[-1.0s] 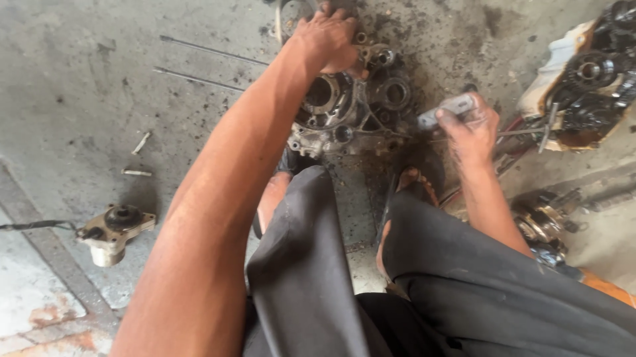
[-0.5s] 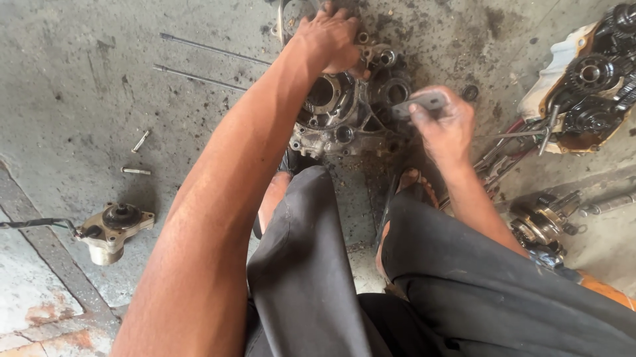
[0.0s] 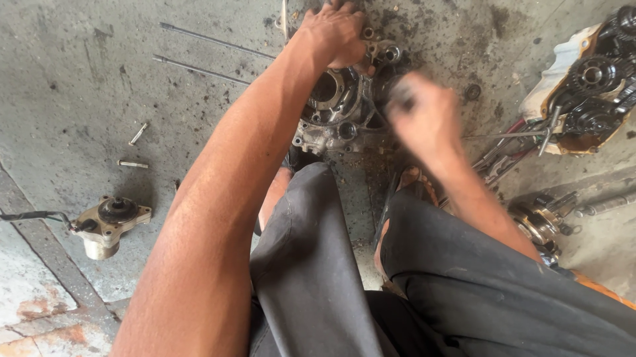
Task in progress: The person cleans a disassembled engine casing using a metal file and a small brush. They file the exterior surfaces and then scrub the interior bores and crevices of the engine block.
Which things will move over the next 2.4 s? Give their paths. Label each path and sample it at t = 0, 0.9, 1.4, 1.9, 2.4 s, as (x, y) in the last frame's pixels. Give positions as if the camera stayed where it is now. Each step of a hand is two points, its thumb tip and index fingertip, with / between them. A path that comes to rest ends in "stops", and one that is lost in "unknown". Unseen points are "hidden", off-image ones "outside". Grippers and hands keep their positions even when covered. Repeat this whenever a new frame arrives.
flat grey metal file: (400, 97) (496, 120) hidden hidden hidden
left hand: (374, 76)/(360, 16) (371, 73)/(359, 12) (383, 83)/(386, 9) (315, 144)/(303, 97) (294, 144)/(280, 106)
right hand: (400, 101)/(397, 96) (497, 119)/(505, 110) (513, 242)/(526, 236) (491, 234)/(500, 233) (463, 228)/(484, 226)

